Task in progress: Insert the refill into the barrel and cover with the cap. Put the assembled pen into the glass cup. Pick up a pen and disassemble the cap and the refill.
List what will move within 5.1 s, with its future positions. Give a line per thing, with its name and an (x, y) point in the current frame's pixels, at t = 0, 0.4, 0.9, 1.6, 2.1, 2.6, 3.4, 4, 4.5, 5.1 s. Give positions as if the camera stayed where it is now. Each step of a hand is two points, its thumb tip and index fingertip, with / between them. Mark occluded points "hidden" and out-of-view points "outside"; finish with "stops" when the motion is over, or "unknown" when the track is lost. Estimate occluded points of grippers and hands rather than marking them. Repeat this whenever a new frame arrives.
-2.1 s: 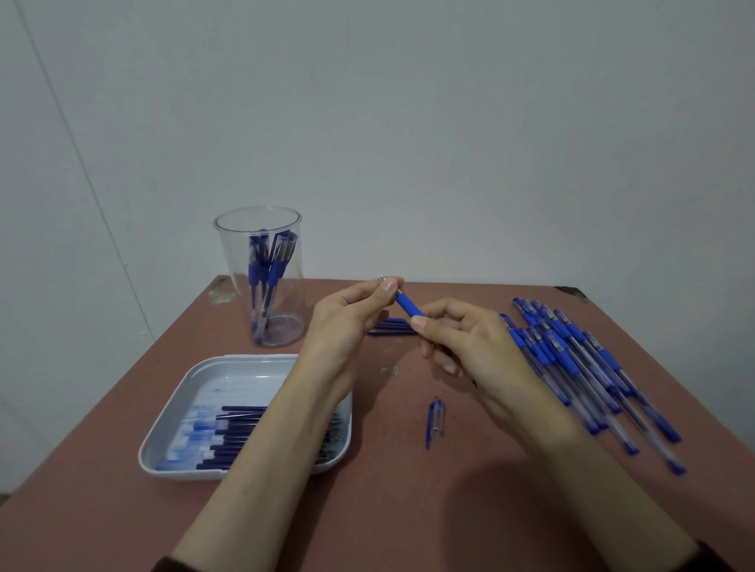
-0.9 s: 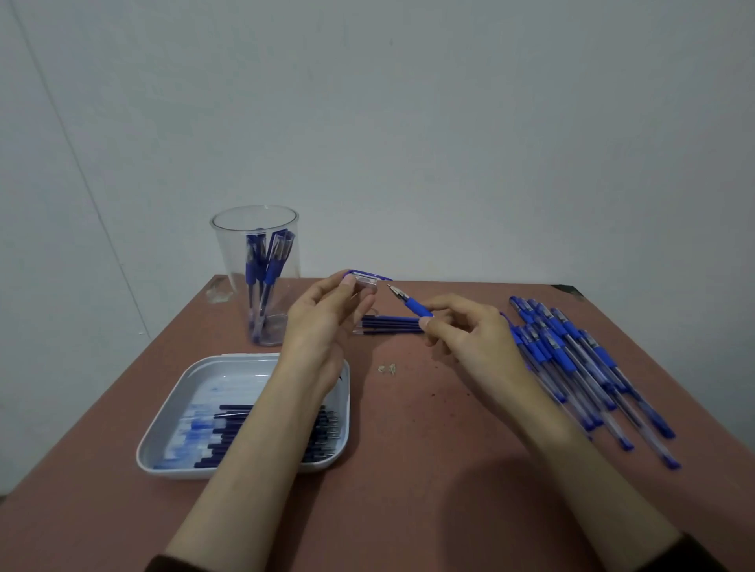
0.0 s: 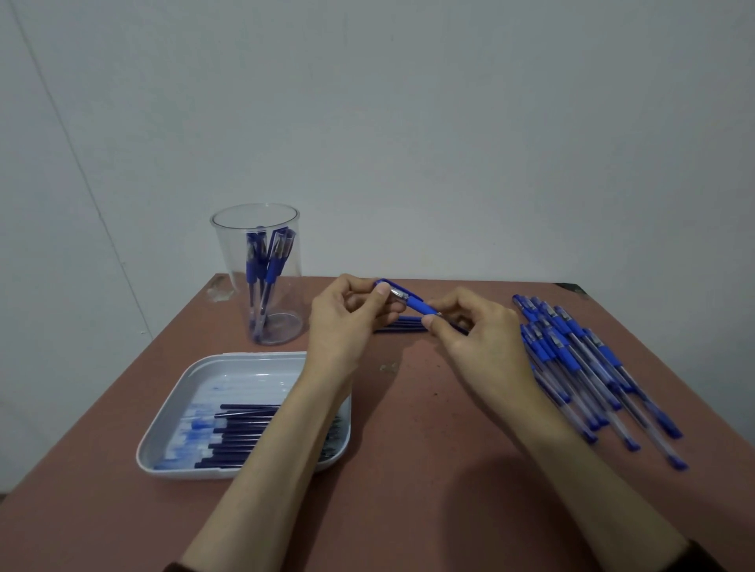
clear pen with blue grip: (441, 320) (425, 318) (277, 161) (259, 268) hidden hidden hidden hidden hidden hidden
clear pen cap with blue clip: (395, 291) (396, 268) (290, 95) (263, 237) hidden hidden hidden hidden hidden hidden
clear pen with blue grip: hidden hidden hidden hidden hidden (551, 369) (444, 313) (464, 328) (479, 327) (439, 332)
clear pen cap with blue clip: hidden hidden hidden hidden hidden (514, 321) (401, 287) (394, 305) (427, 396) (429, 400)
silver pen tip cone: hidden hidden hidden hidden hidden hidden hidden hidden (441, 295) (405, 282)
left hand: (385, 287)/(384, 293) (395, 265)/(391, 248) (289, 269)/(181, 201) (283, 267)/(189, 208) (282, 269)/(263, 217) (443, 333)/(456, 319) (390, 287)/(395, 255) (396, 301)/(401, 291) (419, 363)/(431, 366) (399, 288)/(419, 289)
right hand: (424, 314)/(424, 312) (408, 309)/(403, 299) (267, 149)/(265, 149) (248, 209)/(268, 240) (369, 248)/(363, 255) (500, 344)/(530, 346) (407, 301)/(398, 288) (404, 304)/(398, 293) (453, 314)/(450, 301) (420, 305)/(399, 315)

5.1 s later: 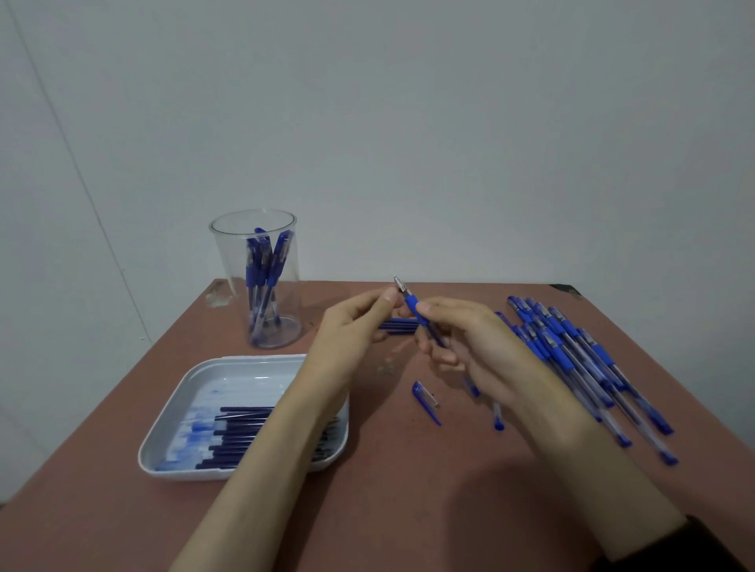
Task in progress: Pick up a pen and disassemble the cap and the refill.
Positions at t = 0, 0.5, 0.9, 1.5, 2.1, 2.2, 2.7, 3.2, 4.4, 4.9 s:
clear pen with blue grip: (434, 333) (424, 333) (426, 333) (429, 326) (458, 319) (461, 314) (453, 318) (438, 322) (480, 312) (475, 313)
silver pen tip cone: (400, 284) (391, 281) (392, 286) (384, 293) (397, 337) (399, 344) (407, 376) stops
blue ink refill: hidden hidden hidden hidden (405, 294) (416, 288) (409, 289) (385, 297) (386, 254) (397, 310)
left hand: (395, 290)/(414, 291) (394, 288)/(409, 282) (384, 284)/(387, 260) (388, 286)/(387, 291) (361, 277)/(360, 280) (391, 305)/(391, 300) (412, 367)/(416, 353) (395, 297)/(404, 301) (383, 265)/(386, 249) (383, 308)/(396, 309)
right hand: (415, 307)/(395, 317) (412, 306)/(386, 323) (404, 308)/(386, 313) (399, 312)/(393, 305) (424, 309)/(421, 302) (432, 304)/(432, 297) (425, 305)/(426, 298) (399, 314)/(396, 304) (449, 296)/(445, 290) (449, 295)/(446, 291)

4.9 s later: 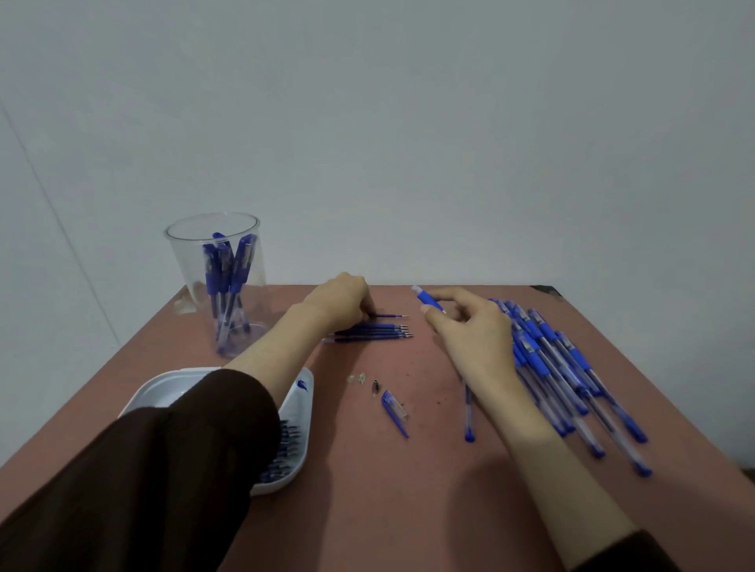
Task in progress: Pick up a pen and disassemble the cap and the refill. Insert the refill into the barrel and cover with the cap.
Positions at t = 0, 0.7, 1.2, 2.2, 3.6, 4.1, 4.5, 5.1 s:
clear pen with blue grip: (447, 318) (379, 346) (355, 366) (418, 331) (425, 325) (422, 325) (407, 327) (414, 331)
silver pen tip cone: (375, 387) (375, 387) (375, 387) (375, 387) (375, 387) (376, 387) (342, 296) (365, 309)
blue ink refill: (373, 315) (364, 320) (356, 324) stops
blue ink refill: hidden hidden (234, 426) (308, 272) (423, 315) (420, 317) (400, 317) (411, 329)
left hand: (358, 313)/(372, 313) (330, 329)/(338, 335) (242, 424)/(257, 416) (323, 277)/(293, 244) (356, 355)/(393, 344) (374, 382)/(393, 383) (342, 298)/(342, 280) (362, 308)/(358, 286)
right hand: (421, 300)/(417, 296) (353, 341)/(341, 332) (334, 362)/(324, 364) (394, 323)/(388, 318) (417, 293)/(400, 289) (412, 296)/(397, 293) (390, 313)/(382, 309) (385, 322)/(378, 310)

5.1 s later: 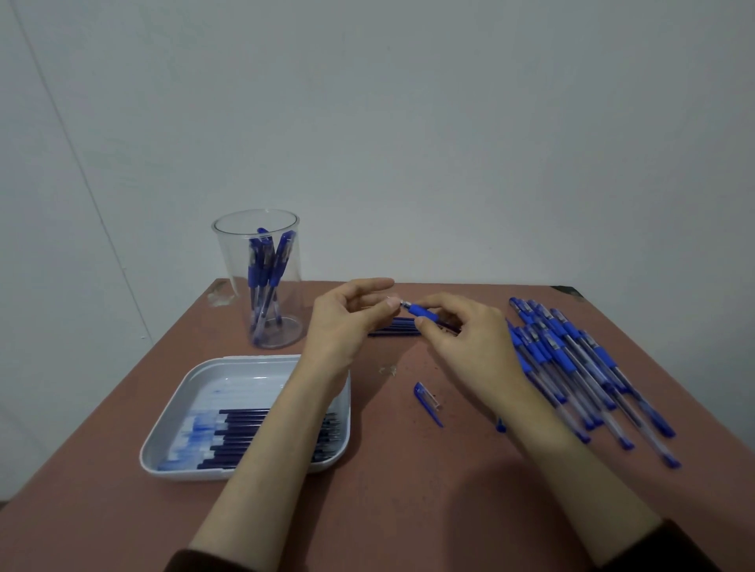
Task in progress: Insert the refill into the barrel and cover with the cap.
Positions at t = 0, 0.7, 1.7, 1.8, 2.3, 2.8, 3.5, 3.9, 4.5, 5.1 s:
clear pen with blue grip: (447, 326) (431, 335) (427, 325) (424, 323) (422, 326) (423, 323) (434, 320) (465, 310) (458, 308) (449, 316)
clear pen cap with blue clip: (428, 401) (428, 401) (428, 401) (428, 401) (428, 401) (428, 401) (428, 401) (428, 404) (380, 310) (386, 314)
silver pen tip cone: (400, 303) (403, 284) (383, 274) (382, 275) (390, 266) (390, 265) (406, 261) (453, 253) (409, 297) (402, 315)
blue ink refill: (444, 323) (430, 333) (425, 323) (424, 323) (421, 324) (422, 321) (432, 317) (464, 306) hidden hidden
left hand: (397, 302)/(394, 281) (402, 283)/(412, 280) (388, 278)/(391, 271) (385, 278)/(388, 272) (389, 267)/(416, 262) (395, 268)/(402, 280) (401, 281)/(421, 280) (428, 408)/(457, 382) (393, 315)/(391, 301) (401, 320)/(401, 304)
right hand: (419, 317)/(410, 305) (419, 304)/(393, 315) (415, 299)/(402, 316) (403, 303)/(403, 307) (415, 299)/(399, 328) (412, 298)/(394, 315) (425, 293)/(404, 307) (460, 286)/(441, 293) (438, 308)/(425, 299) (431, 318)/(419, 309)

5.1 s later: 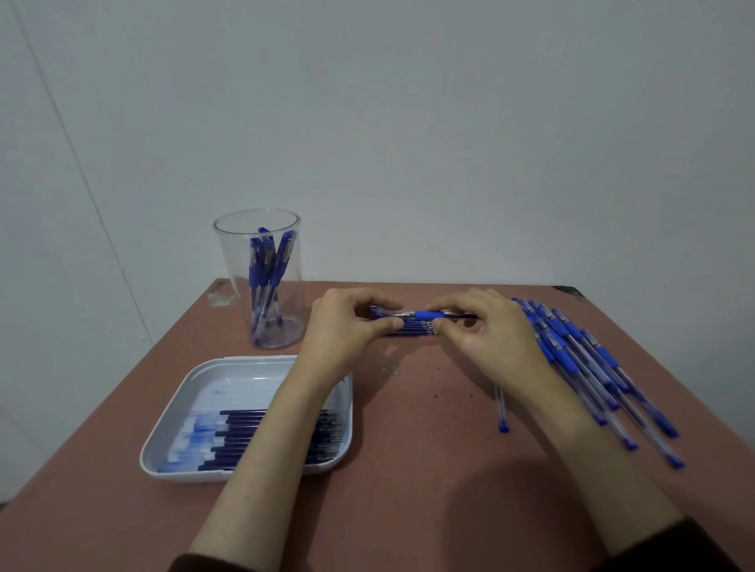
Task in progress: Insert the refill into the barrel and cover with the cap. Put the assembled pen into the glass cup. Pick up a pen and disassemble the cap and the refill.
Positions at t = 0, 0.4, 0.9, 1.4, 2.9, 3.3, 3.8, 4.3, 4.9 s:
clear pen with blue grip: (451, 316) (443, 319) (327, 248) (244, 238) hidden hidden hidden hidden hidden
clear pen cap with blue clip: (388, 314) (389, 319) (285, 203) (238, 183) hidden hidden hidden hidden hidden
clear pen with blue grip: (500, 397) (500, 397) (500, 397) (500, 397) (496, 383) (462, 317) (461, 315) (479, 319) (450, 342)
clear pen cap with blue clip: hidden hidden (491, 342) (491, 342) (482, 339) (425, 291) (418, 299) (443, 402) (438, 399)
silver pen tip cone: hidden hidden hidden hidden hidden hidden hidden (441, 286) (419, 285)
left hand: (403, 320)/(403, 304) (410, 326)/(407, 308) (307, 219)/(299, 192) (241, 192)/(248, 164) (437, 313)/(450, 305) (405, 293)/(409, 271) (416, 297)/(420, 287) (451, 380)/(454, 378) (423, 286)/(439, 286)
right hand: (433, 318)/(421, 309) (425, 319)/(412, 310) (396, 313)/(389, 280) (381, 334)/(377, 326) (488, 344)/(478, 325) (434, 300)/(423, 293) (422, 299)/(416, 288) (450, 302)/(447, 300) (431, 301)/(411, 322)

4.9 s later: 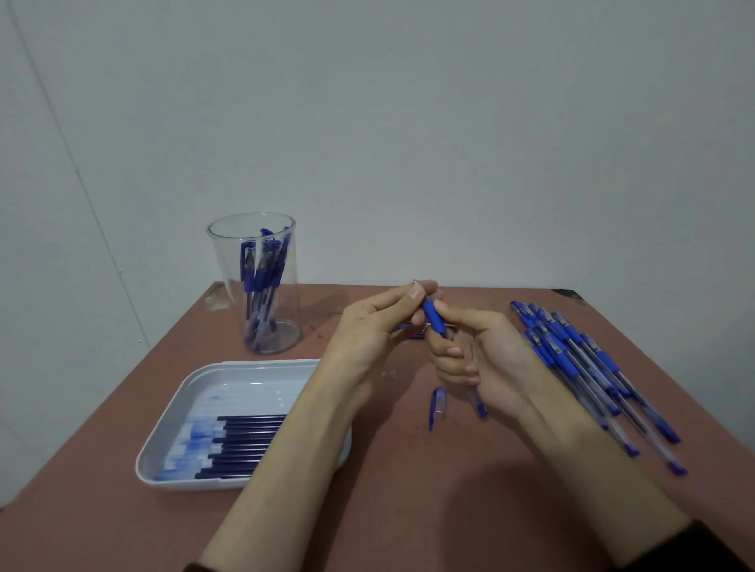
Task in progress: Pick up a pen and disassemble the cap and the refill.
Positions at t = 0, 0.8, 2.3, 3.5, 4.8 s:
clear pen with blue grip: (451, 348) (445, 339) (457, 331) (484, 319) (418, 363)
silver pen tip cone: (419, 289) (412, 291) (423, 370) (423, 370) hidden
blue ink refill: hidden hidden (407, 298) (384, 299) (377, 320)
left hand: (423, 290)/(439, 290) (411, 292)/(406, 264) (386, 278)/(389, 279) (379, 297)/(387, 296) (285, 409)/(299, 404)
right hand: (432, 305)/(411, 327) (422, 308)/(405, 314) (419, 316)/(418, 310) (437, 309)/(435, 307) (390, 350)/(380, 346)

